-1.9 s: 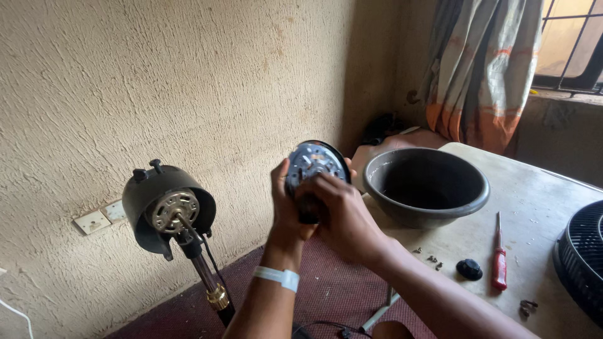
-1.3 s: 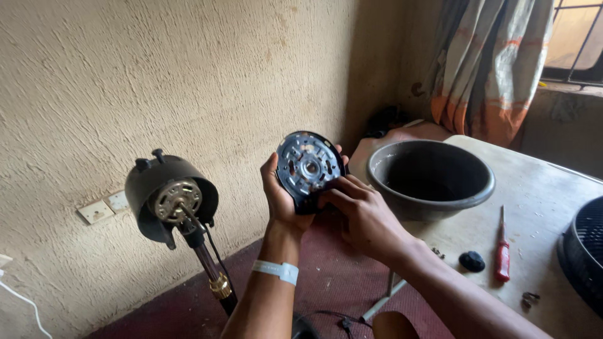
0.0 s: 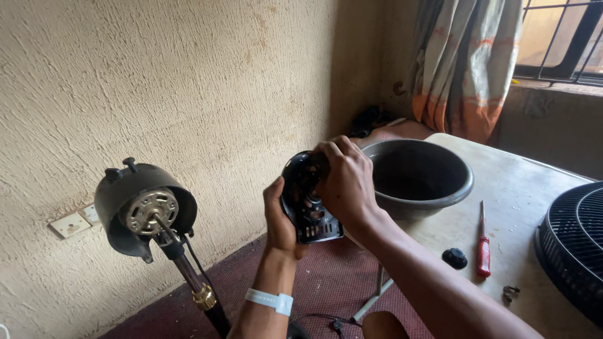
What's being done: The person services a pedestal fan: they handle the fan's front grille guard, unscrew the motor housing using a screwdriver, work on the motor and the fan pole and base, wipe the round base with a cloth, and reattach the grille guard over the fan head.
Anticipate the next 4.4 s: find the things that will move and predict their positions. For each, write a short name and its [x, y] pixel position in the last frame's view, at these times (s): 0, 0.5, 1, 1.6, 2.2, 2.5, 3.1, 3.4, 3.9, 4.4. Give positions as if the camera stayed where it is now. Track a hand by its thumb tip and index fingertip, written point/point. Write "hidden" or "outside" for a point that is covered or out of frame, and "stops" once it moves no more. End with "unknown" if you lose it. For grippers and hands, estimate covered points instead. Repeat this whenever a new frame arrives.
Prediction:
black perforated motor cover plate: [309, 195] [306, 183] [298, 179] [290, 184] [286, 183] [285, 188] [295, 193] [287, 178] [312, 162] [300, 180]
small dark cleaning cloth: [319, 168] [289, 188] [289, 214] [292, 215] [300, 219] [316, 224] [315, 179] [307, 212] [347, 207] [339, 228]
left hand: [276, 178]/[309, 166] [277, 167]/[325, 161] [256, 174]/[316, 161] [249, 168]/[301, 153] [246, 166]/[298, 151] [246, 172]/[289, 154] [265, 179]/[305, 166] [257, 162]/[300, 159] [272, 160]/[281, 155] [255, 166]/[293, 142]
right hand: [321, 174]/[318, 151] [297, 204]/[283, 186] [300, 225]/[288, 219] [313, 223]/[299, 214] [308, 234]/[292, 220] [327, 227]/[308, 209] [318, 199]/[317, 180] [303, 229]/[292, 197] [338, 188]/[338, 183] [333, 197]/[325, 200]

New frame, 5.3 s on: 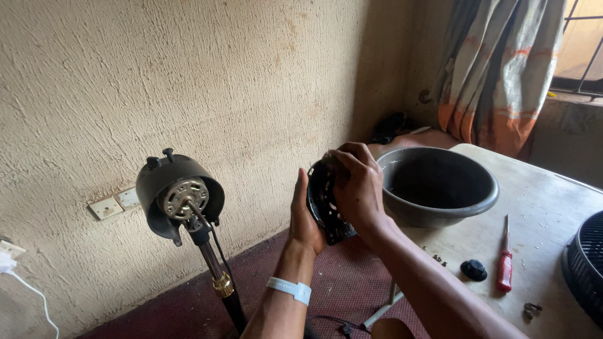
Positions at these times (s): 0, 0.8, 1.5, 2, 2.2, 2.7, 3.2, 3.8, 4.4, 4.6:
black perforated motor cover plate: [326, 200] [325, 190] [317, 189] [319, 215] [327, 216] [328, 219] [319, 201] [322, 211] [316, 199] [313, 199]
small dark cleaning cloth: [334, 165] [315, 193] [324, 222] [319, 186] [329, 177] [327, 187] [329, 200] [347, 195] [326, 227] [322, 232]
left hand: [295, 172]/[328, 165] [294, 169]/[332, 153] [276, 166]/[313, 146] [298, 179]/[332, 176] [326, 197]/[341, 188] [329, 207]/[342, 185] [300, 184]/[335, 164] [302, 188]/[326, 163] [279, 181]/[316, 155] [274, 182]/[311, 154]
right hand: [335, 169]/[328, 152] [323, 199]/[308, 183] [329, 235]/[308, 220] [329, 194]/[311, 175] [333, 183]/[317, 168] [336, 181]/[322, 171] [319, 196]/[313, 179] [343, 195]/[339, 179] [330, 232]/[321, 218] [326, 241]/[322, 234]

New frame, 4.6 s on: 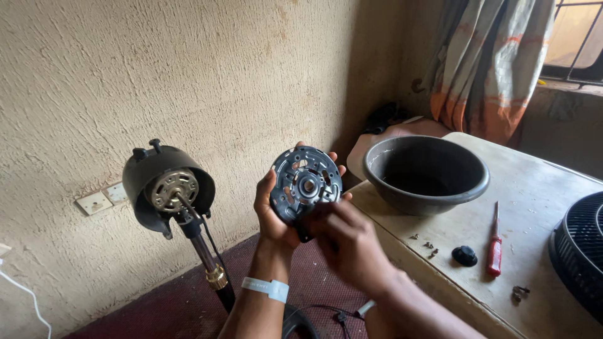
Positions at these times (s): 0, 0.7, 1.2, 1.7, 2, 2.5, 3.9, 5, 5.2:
black perforated motor cover plate: [306, 189] [308, 187] [323, 212] [325, 222] [327, 215] [313, 213] [313, 195] [314, 197] [305, 192]
small dark cleaning cloth: [316, 222] [311, 234] [338, 174] [334, 186] [351, 174] [354, 189] [309, 223] [321, 234] [327, 237]
left hand: [267, 172]/[304, 144] [264, 176]/[299, 146] [297, 186]/[326, 179] [331, 221]/[340, 196] [320, 221]/[338, 186] [288, 199]/[313, 167] [268, 181]/[311, 153] [274, 179]/[315, 156] [275, 159]/[307, 160]
right hand: [320, 231]/[315, 224] [311, 244]/[305, 234] [334, 170]/[328, 156] [334, 188]/[319, 177] [346, 168]/[338, 159] [346, 185]/[342, 176] [306, 235]/[296, 216] [314, 232]/[306, 213] [315, 253]/[321, 215]

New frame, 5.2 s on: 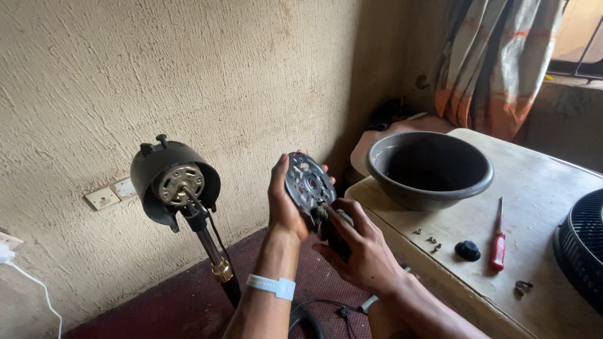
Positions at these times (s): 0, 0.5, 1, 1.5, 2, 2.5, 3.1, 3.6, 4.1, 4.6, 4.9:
black perforated motor cover plate: [309, 187] [322, 175] [300, 180] [326, 198] [327, 180] [328, 182] [316, 183] [309, 177] [318, 183] [304, 180] [313, 184]
small dark cleaning cloth: [331, 232] [357, 215] [370, 201] [338, 170] [323, 212] [320, 201] [343, 190] [349, 176] [328, 166] [318, 214] [379, 193]
left hand: [279, 154]/[310, 155] [273, 166]/[309, 150] [257, 168]/[300, 144] [292, 166]/[332, 153] [285, 161]/[332, 145] [285, 164]/[336, 159] [278, 168]/[313, 143] [262, 164]/[312, 142] [287, 165]/[320, 151] [263, 167]/[310, 149] [271, 167]/[314, 154]
right hand: [319, 247]/[325, 210] [356, 194]/[349, 203] [382, 178]/[368, 193] [329, 173]/[324, 160] [314, 213]/[307, 201] [315, 200]/[309, 184] [336, 201]/[342, 194] [345, 170]/[344, 162] [318, 168]/[317, 156] [316, 218]/[310, 202] [358, 192]/[362, 187]

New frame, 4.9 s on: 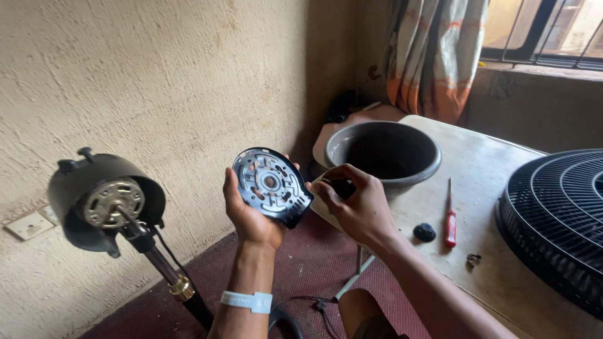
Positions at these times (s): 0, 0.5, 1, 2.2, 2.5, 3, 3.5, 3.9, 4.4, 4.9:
black perforated motor cover plate: [271, 185] [349, 183] [500, 145] outside outside outside stops
small dark cleaning cloth: [339, 186] [380, 178] [551, 163] hidden hidden outside [423, 114] [358, 168] [376, 165] [362, 176]
left hand: [225, 172]/[272, 153] [336, 133]/[344, 131] [457, 141]/[438, 126] outside/[583, 183] [598, 221]/[585, 197] [574, 197]/[565, 160] [399, 149]/[395, 143] [352, 167]/[350, 158] [366, 168]/[366, 157] [427, 196]/[449, 179]
right hand: [319, 188]/[323, 182] [353, 183]/[360, 172] [531, 140]/[537, 138] outside outside outside [421, 119]/[423, 117] [361, 169]/[363, 164] [383, 155]/[383, 152] [443, 210]/[450, 214]

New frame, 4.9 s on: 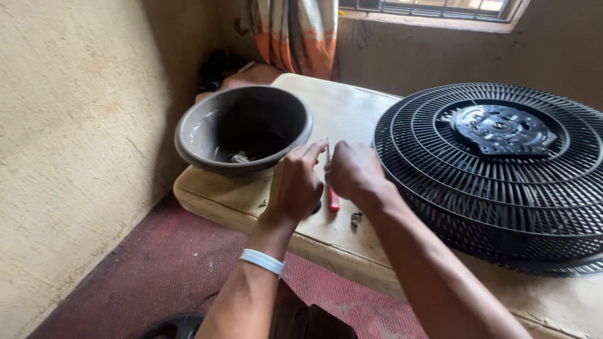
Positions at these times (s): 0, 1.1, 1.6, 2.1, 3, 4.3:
red-handled screwdriver: [332, 185] [351, 128] [189, 111] [26, 232] [13, 279] [10, 272]
left hand: [311, 162]/[328, 139] [315, 166]/[327, 120] [158, 182]/[147, 128] outside outside outside
right hand: [330, 169]/[337, 171] [336, 139]/[353, 152] [214, 160]/[216, 122] [65, 266]/[61, 224] [67, 296]/[69, 264] [42, 279]/[76, 264]

